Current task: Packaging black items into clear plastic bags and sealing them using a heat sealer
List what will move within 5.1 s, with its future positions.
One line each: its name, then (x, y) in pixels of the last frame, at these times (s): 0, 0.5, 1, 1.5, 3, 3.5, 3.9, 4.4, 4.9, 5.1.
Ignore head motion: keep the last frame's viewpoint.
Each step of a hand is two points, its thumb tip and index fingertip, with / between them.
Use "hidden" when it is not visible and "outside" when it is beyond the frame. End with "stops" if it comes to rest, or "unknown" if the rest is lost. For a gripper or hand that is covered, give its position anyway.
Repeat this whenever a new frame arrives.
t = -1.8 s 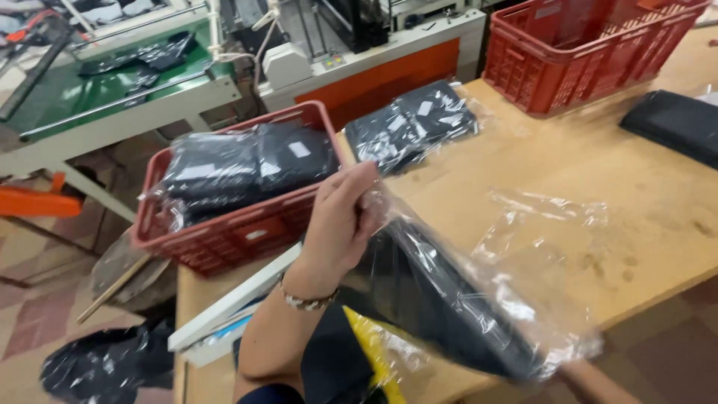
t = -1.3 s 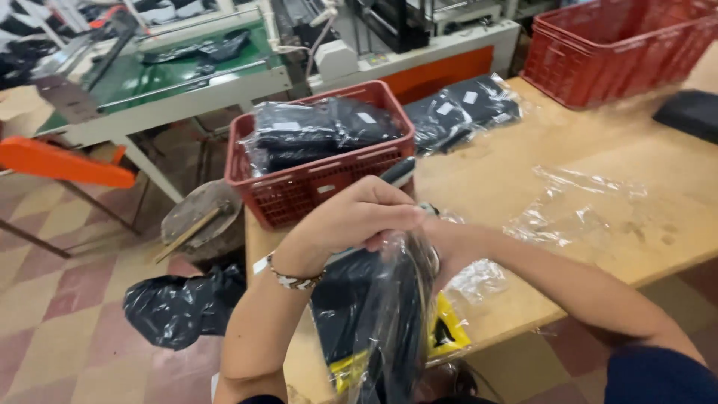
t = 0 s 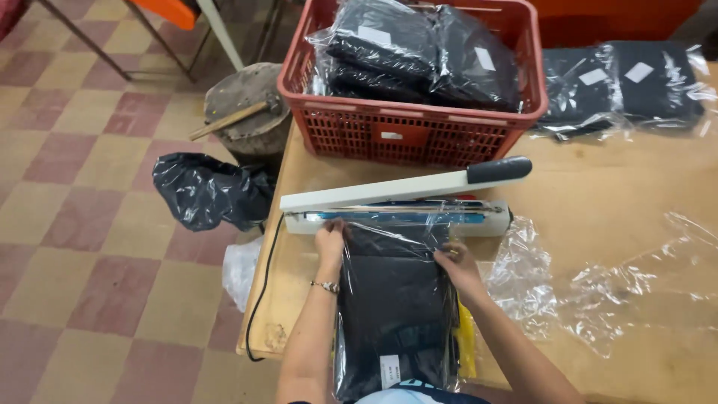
black pack in clear plastic bag: (395, 312) (392, 304) (393, 296) (400, 295) hidden hidden (429, 261) (415, 261) (396, 289) (396, 303)
left hand: (341, 218)/(349, 226) (322, 215)/(318, 217) (340, 227)/(340, 228) (344, 220)/(344, 224) unknown
right hand: (432, 251)/(444, 245) (447, 217)/(445, 216) (461, 195)/(459, 202) (481, 198)/(486, 202) (711, 161)/outside outside (466, 229)/(477, 228) (463, 227)/(473, 220) (463, 208)/(464, 208) (463, 204)/(474, 212)

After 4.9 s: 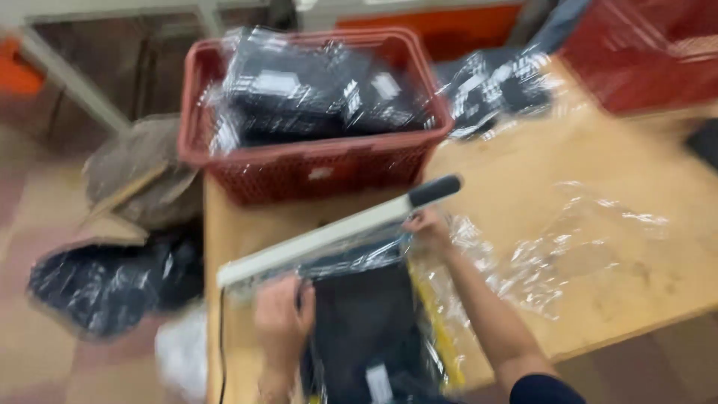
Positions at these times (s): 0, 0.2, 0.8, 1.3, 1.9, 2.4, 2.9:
left hand: (308, 287)/(297, 278) (272, 215)/(263, 208) (292, 250)/(292, 249) (284, 249)/(289, 246) (329, 242)/(329, 238) stops
right hand: (403, 225)/(405, 225) (401, 220)/(413, 224) (398, 219)/(397, 211) (408, 191)/(395, 199) (409, 200)/(399, 196) (443, 161)/(431, 164) (373, 224)/(394, 218)

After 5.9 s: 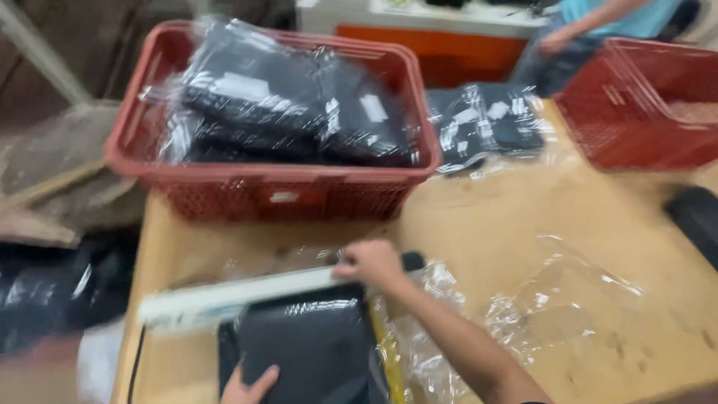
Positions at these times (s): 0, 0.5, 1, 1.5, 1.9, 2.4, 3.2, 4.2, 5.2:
black pack in clear plastic bag: hidden (309, 376) (307, 380) (312, 383) (309, 393) (297, 395) stops
white heat sealer arm with black handle: (280, 286) (298, 280) (298, 281) (296, 281) (300, 278) (304, 270) (303, 266) (298, 279) (295, 281)
right hand: (329, 273)/(355, 266) (330, 271)/(352, 259) (331, 270)/(353, 260) (329, 270)/(353, 261) (330, 268)/(356, 261) (335, 249)/(357, 240) (354, 249)/(358, 248) (340, 241)/(347, 242) (341, 240)/(338, 228)

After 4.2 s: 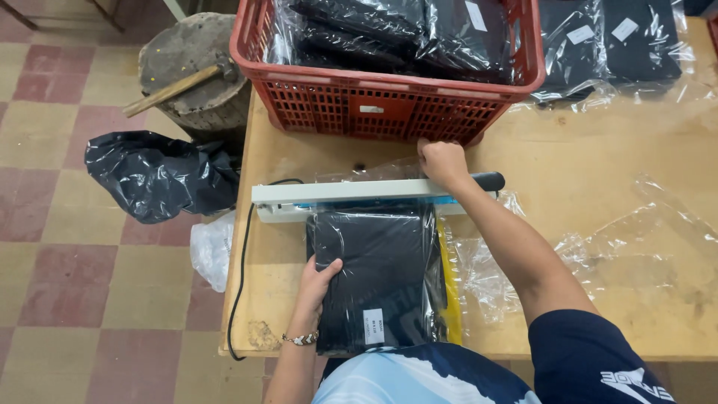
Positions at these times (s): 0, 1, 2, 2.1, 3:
black pack in clear plastic bag: (374, 278) (374, 274) (347, 290) (325, 294) outside
left hand: (342, 259)/(332, 251) (342, 266)/(334, 253) (312, 291)/(294, 277) (298, 309)/(270, 294) outside
right hand: (421, 158)/(427, 159) (422, 157)/(420, 145) (422, 153)/(423, 150) (421, 154)/(425, 156) (512, 47)/(529, 21)

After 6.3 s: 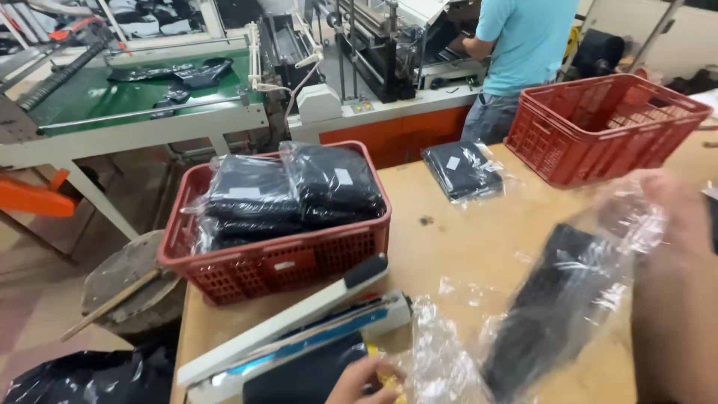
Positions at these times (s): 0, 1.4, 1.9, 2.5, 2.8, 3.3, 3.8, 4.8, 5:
black pack in clear plastic bag: (555, 305) outside outside outside outside outside outside outside outside
left hand: (408, 392)/(410, 374) (283, 403)/outside (242, 371)/(244, 371) (208, 334)/(203, 334) (251, 339)/(246, 335) (241, 344)/(243, 342) (266, 330)/(268, 330) (281, 324)/(280, 330) (280, 324)/(281, 328)
right hand: (616, 195)/(607, 200) (349, 340)/(351, 339) (349, 320)/(348, 320) (361, 298)/(368, 303) (353, 294)/(363, 296) (347, 299)/(358, 296) (342, 296)/(355, 293) (324, 312)/(343, 305) (326, 314)/(345, 307)

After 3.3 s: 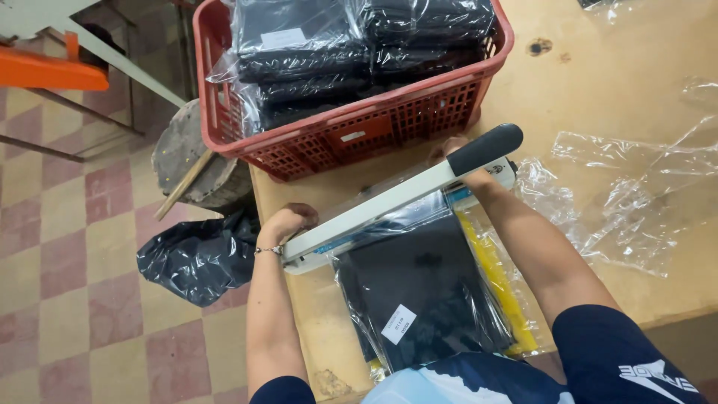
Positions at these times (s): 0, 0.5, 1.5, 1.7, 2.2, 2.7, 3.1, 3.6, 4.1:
black pack in clear plastic bag: (421, 290) (419, 289) (416, 288) (416, 288) (408, 276) (409, 281) (409, 286) stops
white heat sealer arm with black handle: (402, 195) (402, 195) (382, 211) (380, 212) (385, 207) (382, 209) stops
left hand: (319, 222)/(319, 218) (340, 206)/(341, 203) (355, 199)/(355, 204) (355, 201)/(356, 203) (337, 249)/(328, 255) (383, 294)/(370, 289) (388, 289)/(373, 279) stops
right hand: (422, 163)/(434, 158) (419, 162)/(433, 158) (408, 191)/(428, 180) (409, 192)/(430, 181) stops

